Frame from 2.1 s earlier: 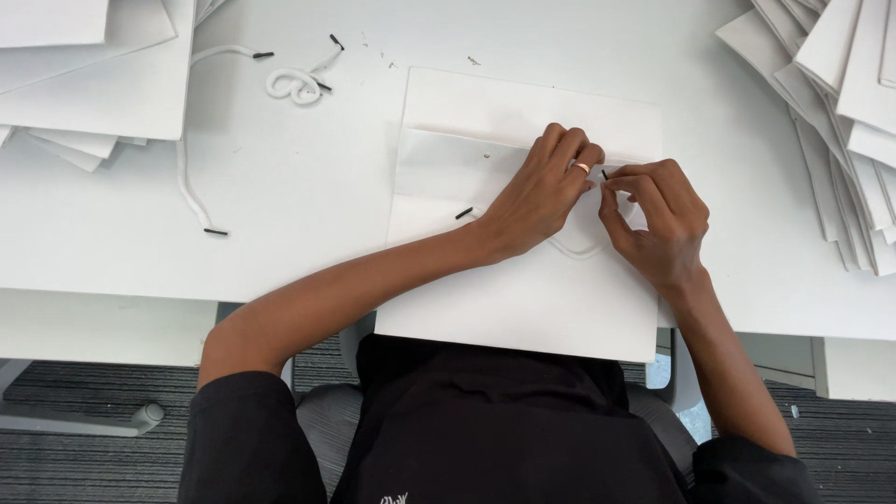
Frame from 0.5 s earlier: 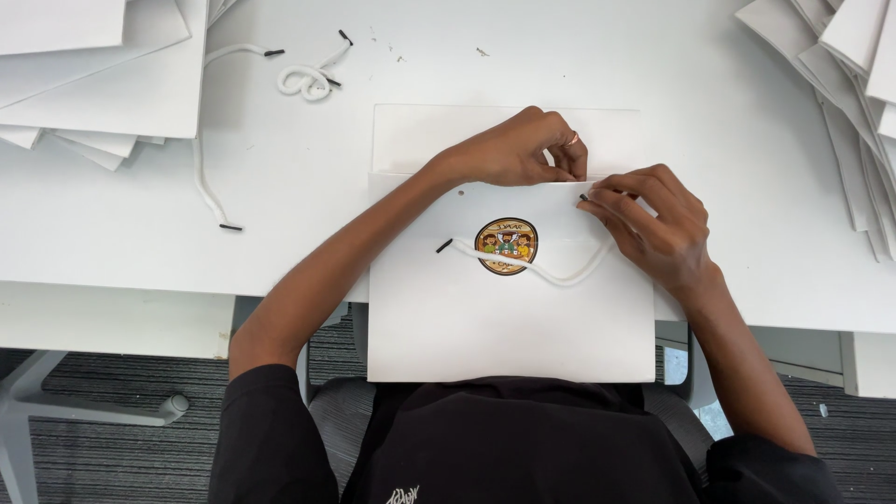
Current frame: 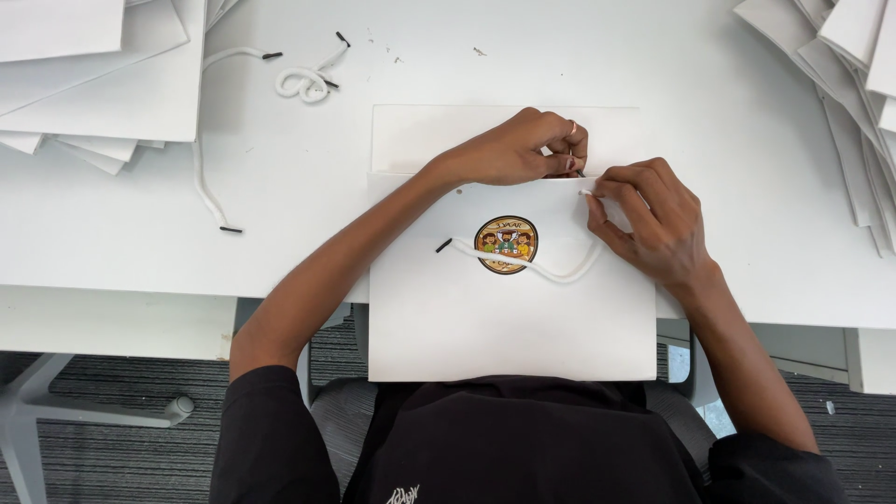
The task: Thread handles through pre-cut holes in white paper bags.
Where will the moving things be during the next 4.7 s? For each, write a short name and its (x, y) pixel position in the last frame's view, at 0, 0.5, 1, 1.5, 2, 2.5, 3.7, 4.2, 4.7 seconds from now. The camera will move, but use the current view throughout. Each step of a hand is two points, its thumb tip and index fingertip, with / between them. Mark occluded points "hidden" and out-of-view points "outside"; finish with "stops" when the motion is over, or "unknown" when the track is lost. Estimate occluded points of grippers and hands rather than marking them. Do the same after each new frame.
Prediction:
white paper bag with round logo: (512, 273) (510, 273) (531, 268) (526, 279) (538, 242) (539, 261) (543, 271) stops
white cord with black tips: (557, 277) (556, 276) (574, 264) (618, 227) (595, 278) (610, 276) (617, 242) stops
left hand: (582, 163)/(572, 171) (582, 172)/(577, 176) (583, 163)/(574, 169) (463, 187)/(471, 183) (466, 186)/(475, 179) (473, 189)/(479, 183) (489, 216)/(496, 216) (470, 243)/(492, 238) (478, 222)/(477, 228)
right hand: (591, 195)/(605, 192) (609, 186)/(617, 189) (629, 166)/(636, 171) (536, 248)/(522, 222) (493, 276)/(475, 253) (497, 255)/(506, 247) (500, 244)/(505, 237) (498, 253)/(514, 248) (500, 248)/(510, 242)

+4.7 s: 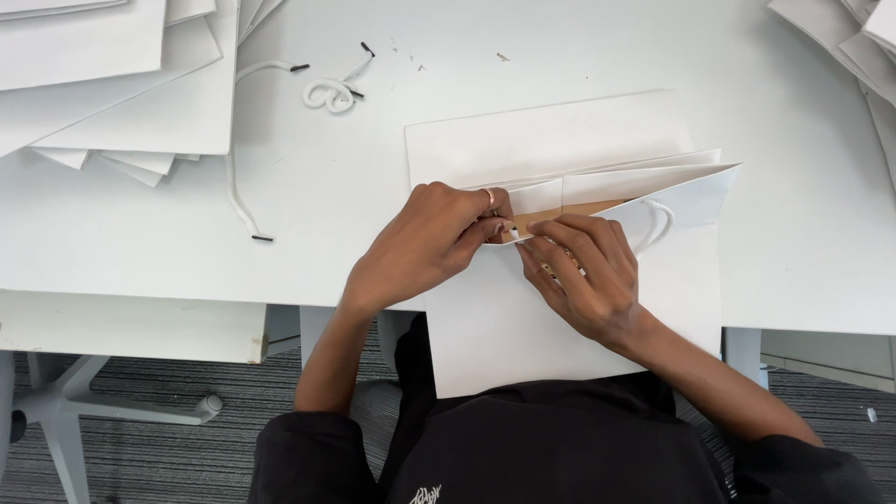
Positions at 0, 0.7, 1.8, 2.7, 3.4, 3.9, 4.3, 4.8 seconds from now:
white paper bag with round logo: (577, 273) (575, 267) (574, 258) (574, 258) (574, 258) (574, 258) (574, 258) (568, 245)
white cord with black tips: (650, 242) (649, 236) (631, 244) (581, 269) stops
white cord with black tips: (332, 94) (332, 94) (394, 97) (548, 239) (405, 177) (425, 166) (628, 66) (629, 67)
left hand: (503, 220)/(501, 226) (499, 202)/(502, 207) (397, 130)/(402, 128) (533, 250)/(553, 237) (313, 162)/(317, 167) (144, 119)/(145, 114) (408, 99)/(414, 89) (616, 139)/(589, 101)
right hand: (525, 246)/(536, 240) (543, 238)/(548, 235) (527, 246)/(531, 240) (527, 260)/(536, 216) (527, 260)/(528, 267) (687, 171)/(669, 165) (853, 29)/(824, 17) outside

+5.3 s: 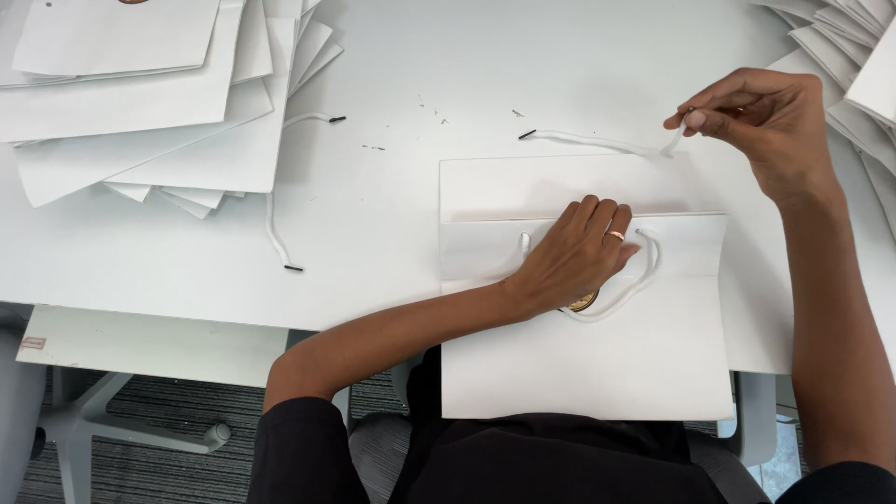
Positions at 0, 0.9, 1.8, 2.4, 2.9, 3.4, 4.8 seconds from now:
white paper bag with round logo: (584, 305) (568, 316) (564, 284) stops
left hand: (631, 247)/(620, 215) (626, 268)/(625, 235) (639, 297)/(615, 293) (637, 291)/(610, 290) (636, 284)/(611, 285) stops
right hand: (689, 115)/(695, 117) (685, 222)/(670, 217) (643, 249)/(631, 243) (646, 247)/(630, 241) (646, 270)/(628, 249) (634, 262)/(624, 250) (633, 197)/(630, 183)

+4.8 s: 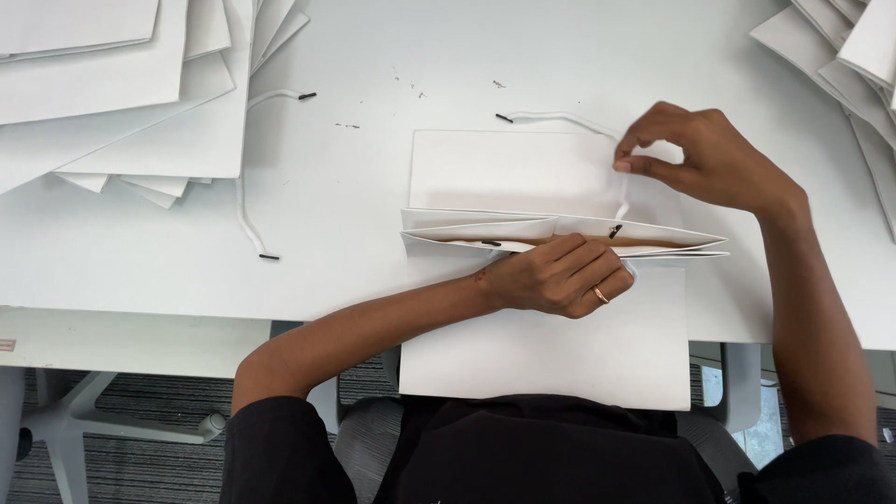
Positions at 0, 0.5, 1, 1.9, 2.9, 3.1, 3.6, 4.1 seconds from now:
white paper bag with round logo: (546, 273) (543, 276) (543, 284) (583, 297) (605, 300) stops
white cord with black tips: (605, 132) (610, 181) (628, 179) (641, 175) (619, 218) (607, 219) (574, 250) (574, 245)
left hand: (627, 265)/(602, 269) (620, 264)/(598, 267) (621, 260)/(603, 266) (627, 238)/(621, 202) (505, 276)/(535, 243) (519, 290)/(539, 282) (529, 290)/(539, 293) (518, 283)/(537, 292)
right hand: (621, 175)/(618, 161) (533, 129)/(519, 117) (571, 122)/(567, 112) (623, 144)/(621, 132) (597, 194)/(596, 193) (603, 195)/(600, 192) (564, 246)/(563, 248) (574, 252)/(557, 248)

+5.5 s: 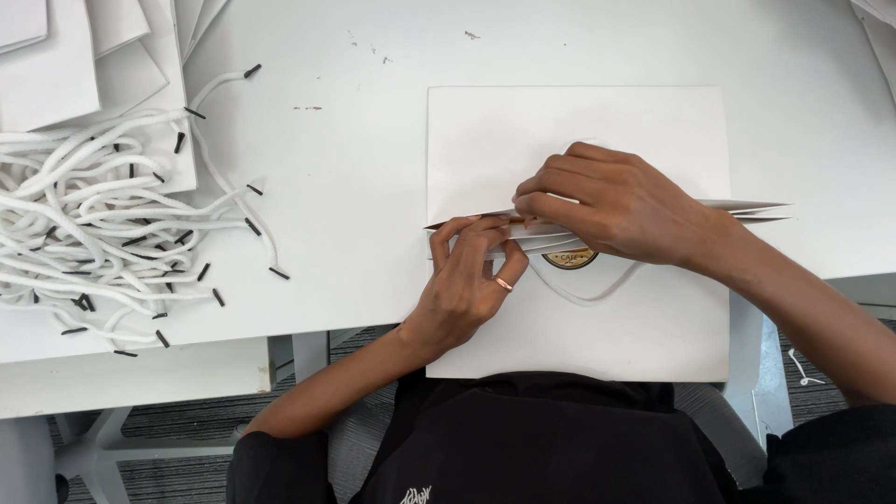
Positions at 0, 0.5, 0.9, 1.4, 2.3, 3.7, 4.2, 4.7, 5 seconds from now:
white paper bag with round logo: (577, 259) (575, 257) (558, 265) (552, 279) (542, 301) outside outside outside outside
white cord with black tips: (585, 300) (585, 300) (585, 300) (585, 300) (623, 48) hidden hidden hidden hidden
white cord with black tips: (525, 213) (516, 201) (537, 199) (572, 135) (615, 29) hidden hidden hidden hidden
left hand: (488, 244)/(508, 250) (489, 244)/(506, 246) (489, 246)/(503, 245) (483, 238)/(493, 225) (506, 209)/(461, 179) (413, 104)/(410, 97) (508, 168)/(520, 157) (507, 167)/(519, 157) (519, 147)/(526, 134)
right hand: (541, 225)/(528, 207) (526, 190)/(512, 192) (524, 191)/(542, 208) (564, 121)/(597, 148) (629, 16)/(650, 68) outside unknown

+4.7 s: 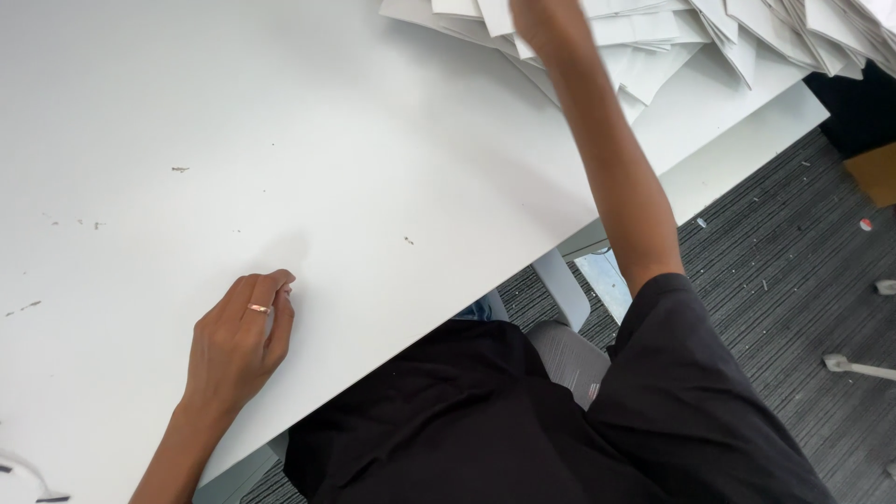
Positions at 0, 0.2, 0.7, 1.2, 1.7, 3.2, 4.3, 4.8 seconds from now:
white paper bag with round logo: hidden hidden outside outside (93, 257) (340, 277) (347, 292) (352, 297)
white cord with black tips: outside outside outside outside outside (57, 440) (345, 266) (362, 264)
left hand: (282, 292)/(286, 280) (279, 273)/(276, 261) unknown
right hand: outside/(404, 35) (326, 136)/(351, 177) (320, 294)/(338, 294) (316, 301)/(334, 301) (383, 71)/(381, 63) (416, 315)/(403, 293) (399, 171)/(382, 164) (400, 193)/(381, 184)

